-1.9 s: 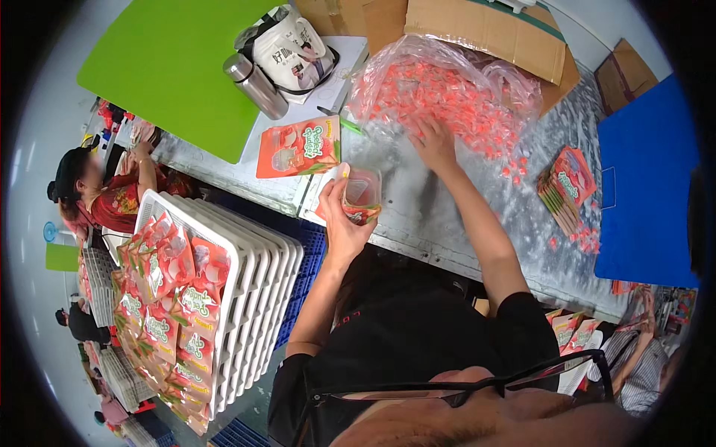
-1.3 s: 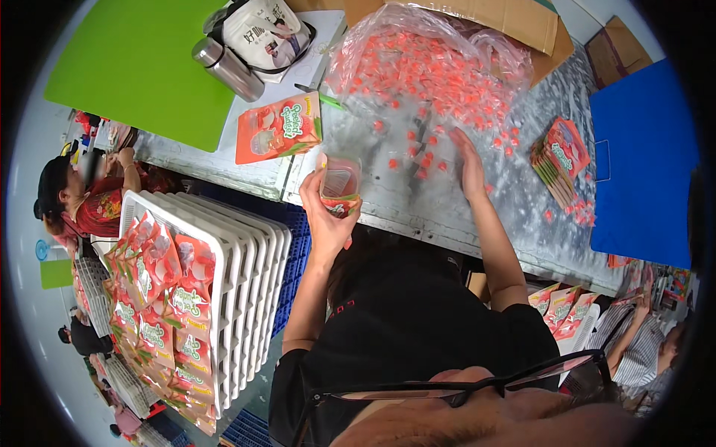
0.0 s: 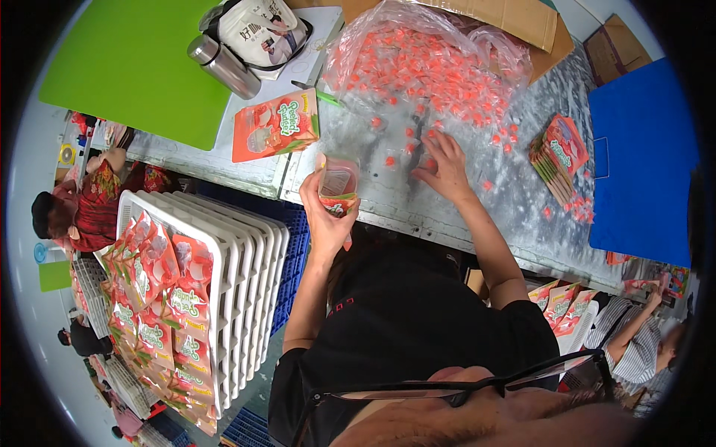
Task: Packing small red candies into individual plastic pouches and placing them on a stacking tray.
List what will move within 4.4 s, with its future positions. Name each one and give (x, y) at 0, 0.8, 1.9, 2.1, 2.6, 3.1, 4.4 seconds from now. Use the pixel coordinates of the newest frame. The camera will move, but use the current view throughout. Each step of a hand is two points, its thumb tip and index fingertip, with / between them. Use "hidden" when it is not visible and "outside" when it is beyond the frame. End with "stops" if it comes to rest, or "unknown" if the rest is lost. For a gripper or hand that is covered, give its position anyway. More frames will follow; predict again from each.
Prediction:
red printed candy pouch: (338, 188) (340, 189) (341, 189) (342, 188) (362, 186) (370, 181) (381, 161)
handful of red wrapped candies: hidden (434, 186) (434, 186) (434, 186) (432, 184) (446, 161) hidden
left hand: (354, 204)/(321, 170) (357, 202)/(323, 173) (356, 204)/(326, 173) (358, 204)/(329, 170) (375, 208)/(350, 166) (380, 203)/(355, 160) (406, 182)/(354, 147)
right hand: (418, 169)/(424, 139) (465, 185)/(470, 168) (466, 184)/(461, 162) (458, 184)/(458, 160) (426, 194)/(426, 176) (433, 164)/(435, 154) (402, 131)/(383, 122)

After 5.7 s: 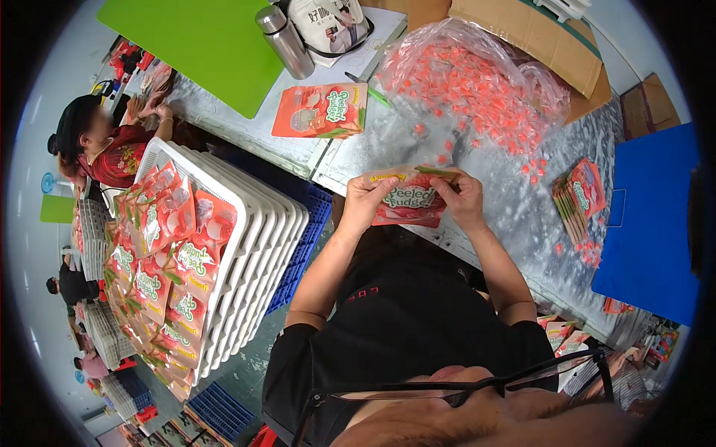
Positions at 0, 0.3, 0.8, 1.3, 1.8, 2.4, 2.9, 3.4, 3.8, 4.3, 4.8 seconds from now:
red printed candy pouch: (409, 198) (406, 204) (404, 194) (394, 187) (378, 206) (374, 204) (384, 210) (399, 196) (380, 226) (367, 225) (370, 218)
left hand: (394, 181)/(400, 175) (389, 179)/(398, 182) (395, 192)/(393, 178) (385, 169)/(380, 180) (409, 208)/(410, 208) (368, 192)/(371, 207) (366, 201)/(354, 214) (395, 222)/(391, 191) (379, 240)/(388, 193) (366, 239)/(369, 196) (367, 235)/(369, 187)
right hand: (430, 182)/(429, 176) (420, 185)/(414, 178) (419, 167)/(416, 163) (412, 183)/(415, 172) (405, 196)/(403, 196) (403, 225)/(396, 213) (402, 227)/(389, 214) (390, 230)/(390, 223) (402, 187)/(401, 173) (420, 147)/(423, 134) (446, 141)/(441, 128)

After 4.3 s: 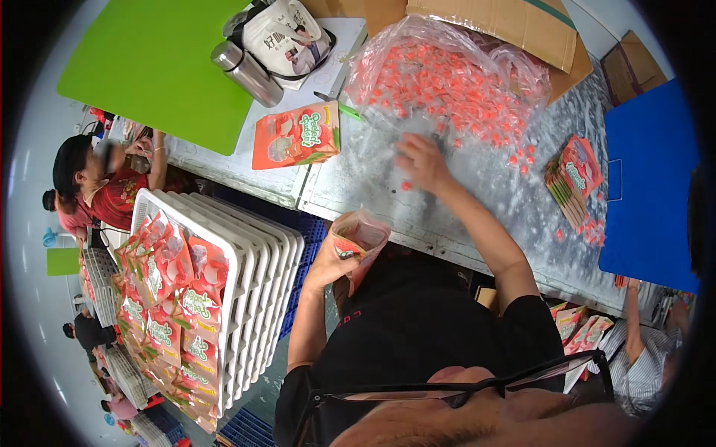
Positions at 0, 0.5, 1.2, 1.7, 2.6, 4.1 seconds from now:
red printed candy pouch: (358, 246) (359, 240) (378, 208) (386, 192) (382, 209) (366, 219)
handful of red wrapped candies: (421, 162) (421, 162) (435, 157) hidden hidden hidden
left hand: (359, 261)/(357, 216) (359, 257)/(354, 208) (389, 228)/(351, 176) (401, 211)/(357, 163) (372, 203)/(374, 191) (345, 186)/(371, 179)
right hand: (403, 156)/(404, 142) (428, 146)/(422, 132) (420, 164)/(420, 157) (386, 157)/(385, 142) (408, 196)/(404, 175) (381, 179)/(386, 155)

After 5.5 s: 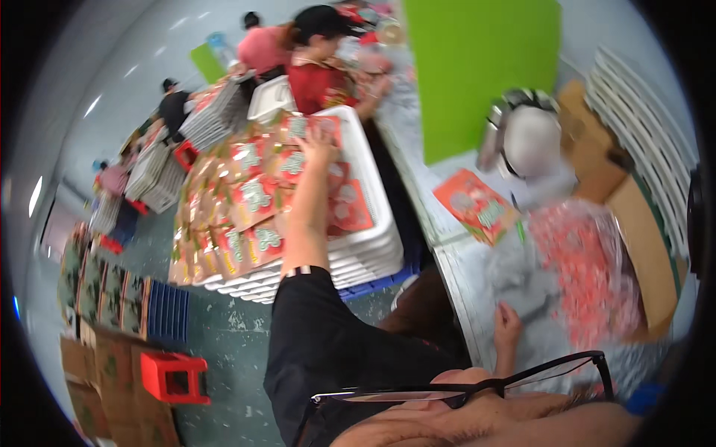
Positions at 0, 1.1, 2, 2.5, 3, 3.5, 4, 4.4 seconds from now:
red printed candy pouch: (304, 151) (331, 137) stops
red printed candy pouch: (477, 207) (463, 203) (469, 271) (464, 308) (450, 304) (445, 286) stops
left hand: (332, 149)/(326, 135) (483, 232)/(478, 230) (498, 303)/(490, 298) (463, 319)/(492, 295) (451, 316)/(472, 285) (446, 298)/(461, 267) stops
right hand: (496, 312)/(499, 305) (542, 294)/(558, 283) (462, 306)/(468, 293) (512, 305)/(515, 297) (511, 301)/(525, 282) (555, 326)/(552, 308) (541, 330)/(544, 313) (488, 325)/(511, 300)

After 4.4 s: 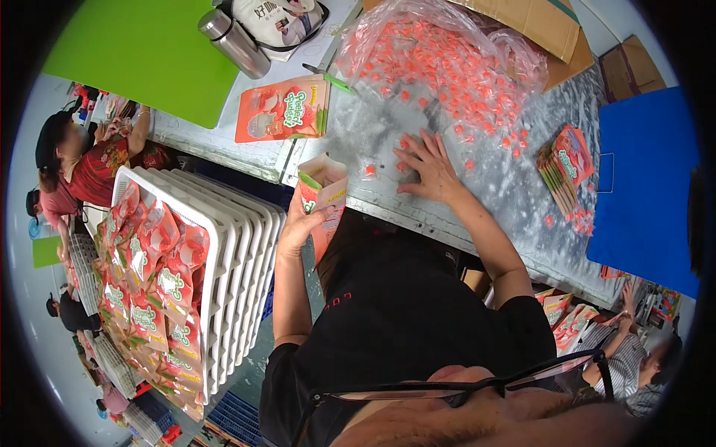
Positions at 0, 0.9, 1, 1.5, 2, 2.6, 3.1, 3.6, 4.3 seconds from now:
red printed candy pouch: (322, 201) (352, 195) (357, 195) (369, 190) (373, 179) (346, 183) (324, 188) stops
handful of red wrapped candies: (404, 163) (422, 174) (428, 161) (392, 166) hidden hidden hidden hidden hidden
left hand: (330, 211)/(316, 170) (353, 218)/(342, 169) (359, 218)/(347, 169) (379, 211)/(363, 162) (380, 202)/(362, 156) (359, 200)/(326, 161) (342, 202)/(304, 170) stops
right hand: (401, 186)/(399, 146) (412, 172)/(415, 164) (414, 161)/(417, 156) (382, 156)/(385, 153) (403, 142)/(386, 142) (431, 142)/(431, 126) (437, 150)/(434, 132) (392, 172)/(387, 150) (409, 171)/(409, 144)

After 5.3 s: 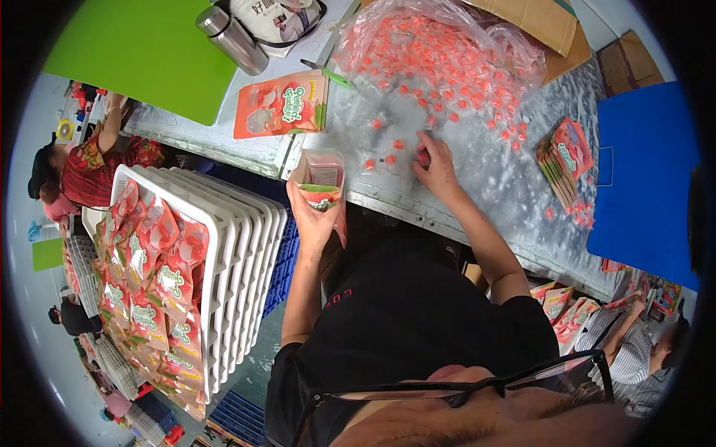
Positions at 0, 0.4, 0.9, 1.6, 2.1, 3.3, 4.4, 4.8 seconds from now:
red printed candy pouch: (321, 184) (314, 182) (333, 183) (371, 169) (346, 172) (331, 182) (384, 162) (383, 156)
handful of red wrapped candies: hidden hidden hidden hidden (423, 106) (404, 155) (392, 144) hidden
left hand: (337, 199)/(302, 169) (331, 196)/(298, 168) (347, 201)/(314, 160) (379, 190)/(358, 144) (357, 190)/(327, 150) (347, 198)/(312, 164) (398, 179)/(365, 135) (396, 173)/(353, 131)
right hand: (415, 163)/(419, 132) (400, 189)/(396, 152) (376, 170)/(377, 164) (392, 125)/(373, 128) (408, 128)/(413, 107) (415, 137)/(400, 122) (387, 138)/(388, 128) (418, 123)/(407, 111)

